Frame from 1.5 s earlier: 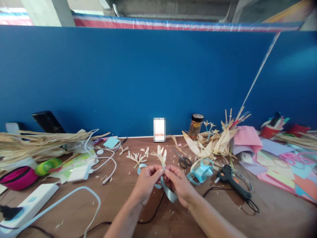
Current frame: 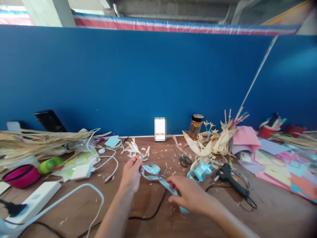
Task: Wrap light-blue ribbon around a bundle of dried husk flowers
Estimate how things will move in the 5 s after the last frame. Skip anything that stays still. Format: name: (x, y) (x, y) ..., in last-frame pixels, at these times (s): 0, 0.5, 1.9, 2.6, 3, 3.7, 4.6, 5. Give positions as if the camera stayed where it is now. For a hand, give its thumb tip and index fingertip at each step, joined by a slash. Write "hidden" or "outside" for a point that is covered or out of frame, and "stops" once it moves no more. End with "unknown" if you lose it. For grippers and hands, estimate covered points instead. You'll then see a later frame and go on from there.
dried husk flower bundle: (135, 149) (139, 152) (150, 152) (153, 154) stops
light-blue ribbon: (164, 182) (155, 173) (158, 182) (162, 185) (162, 185) (162, 186) (163, 185) (159, 184)
left hand: (144, 156)/(143, 159) (149, 158)/(148, 162) (154, 163)/(156, 167) (156, 165)/(156, 166) (158, 164)/(158, 166) stops
right hand: (173, 201)/(169, 187) (159, 171)/(162, 165) (156, 165)/(158, 168) (163, 165)/(162, 165) (160, 166)/(160, 169) (160, 164)/(161, 169) (162, 166)/(162, 168) (163, 167)/(163, 170)

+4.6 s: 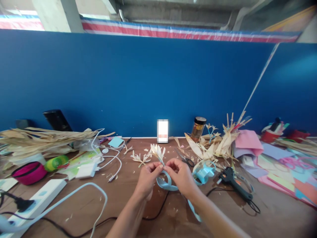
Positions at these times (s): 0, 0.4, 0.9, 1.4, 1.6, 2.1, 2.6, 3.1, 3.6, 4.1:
right hand: (166, 166)/(166, 169) (167, 168)/(167, 171) (167, 168)/(166, 171) (167, 167)/(166, 170) (166, 167)/(165, 171) (167, 170)/(165, 174) (166, 169)/(165, 173) (168, 169)/(166, 172) (166, 171)/(169, 166) (170, 171)/(166, 172)

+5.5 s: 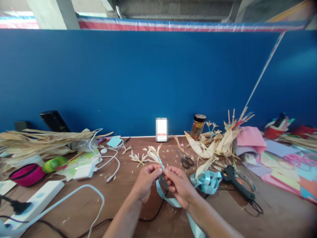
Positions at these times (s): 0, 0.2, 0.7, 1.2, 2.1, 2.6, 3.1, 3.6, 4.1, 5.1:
dried husk flower bundle: (156, 157) (156, 156) (157, 157) (154, 156) (159, 156) (158, 156) (168, 160) (170, 159) (171, 160) (172, 162)
light-blue ribbon: (167, 198) (164, 193) (160, 189) (163, 190) (163, 192) (168, 193) (174, 194) (175, 202) (173, 204) (172, 204)
left hand: (163, 169)/(163, 172) (163, 170)/(163, 171) (163, 173)/(162, 172) (161, 167)/(162, 172) (164, 169)/(166, 171) (163, 167)/(163, 171) (170, 174)/(168, 179) (170, 171)/(171, 179) (170, 172)/(169, 177) (169, 171)/(168, 175)
right hand: (164, 170)/(166, 174) (166, 170)/(166, 174) (165, 173)/(165, 176) (165, 175)/(164, 172) (166, 169)/(164, 172) (165, 168)/(165, 171) (168, 167)/(169, 170) (170, 164)/(171, 168) (171, 165)/(171, 171) (172, 167)/(168, 170)

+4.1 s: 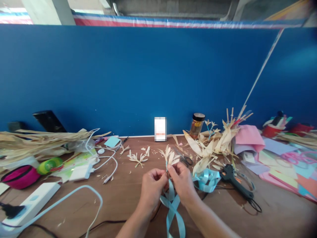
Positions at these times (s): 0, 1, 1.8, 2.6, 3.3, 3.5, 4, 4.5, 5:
dried husk flower bundle: (169, 160) (171, 162) (172, 160) (170, 160) (170, 160) (171, 159) (162, 156) stops
left hand: (169, 173)/(168, 178) (168, 171)/(167, 175) (168, 170)/(168, 175) (169, 170)/(167, 174) (167, 170)/(166, 173) (168, 170)/(167, 174) (162, 167)/(162, 170) (163, 168)/(161, 173) (164, 169)/(165, 172)
right hand: (169, 165)/(169, 171) (170, 166)/(167, 170) (170, 166)/(168, 169) (170, 165)/(167, 167) (170, 166)/(167, 167) (170, 164)/(168, 167) (164, 168)/(164, 169) (163, 171)/(163, 174) (165, 168)/(165, 174)

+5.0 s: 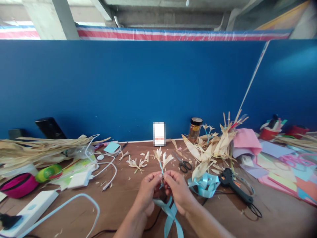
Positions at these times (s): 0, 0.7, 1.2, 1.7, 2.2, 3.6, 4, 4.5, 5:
dried husk flower bundle: (162, 162) (159, 163) (165, 162) (165, 160) (159, 160) (153, 159) (107, 125) (127, 146) (158, 169)
light-blue ribbon: (168, 209) (167, 208) (170, 210) (171, 210) (168, 209) (166, 208) (147, 183) (156, 170) (169, 170)
left hand: (163, 174)/(164, 177) (163, 172)/(163, 176) (167, 175)/(168, 182) (166, 176)/(167, 178) (161, 172)/(161, 175) (157, 168)/(154, 174) (119, 137)/(115, 143) (134, 161)/(133, 161) (161, 181)/(161, 187)
right hand: (163, 173)/(164, 179) (162, 174)/(162, 178) (166, 172)/(166, 173) (166, 170)/(167, 171) (169, 179)/(168, 177) (162, 174)/(160, 177) (169, 205)/(171, 205) (178, 155)/(174, 146) (165, 188)/(164, 189)

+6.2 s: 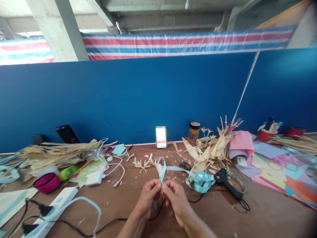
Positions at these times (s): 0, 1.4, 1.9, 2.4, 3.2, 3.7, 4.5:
dried husk flower bundle: (160, 167) (128, 180) (139, 172) (148, 167) (148, 167) (153, 170) (149, 168)
light-blue ribbon: (171, 169) (149, 194) (151, 194) (159, 190) (160, 188) (166, 175) (165, 181)
small dried husk flower sprig: (142, 165) (139, 166) (141, 167) (157, 163) (161, 165) (156, 170) (152, 167)
left hand: (162, 183)/(161, 188) (131, 191)/(133, 193) (144, 179)/(146, 180) (151, 178)/(152, 179) (152, 179)/(152, 181) (159, 183)/(161, 181) (153, 180)/(154, 177)
right hand: (162, 184)/(162, 191) (147, 168)/(147, 170) (150, 178)/(150, 181) (159, 174)/(160, 177) (166, 176)/(167, 179) (163, 186)/(162, 190) (186, 165)/(185, 164)

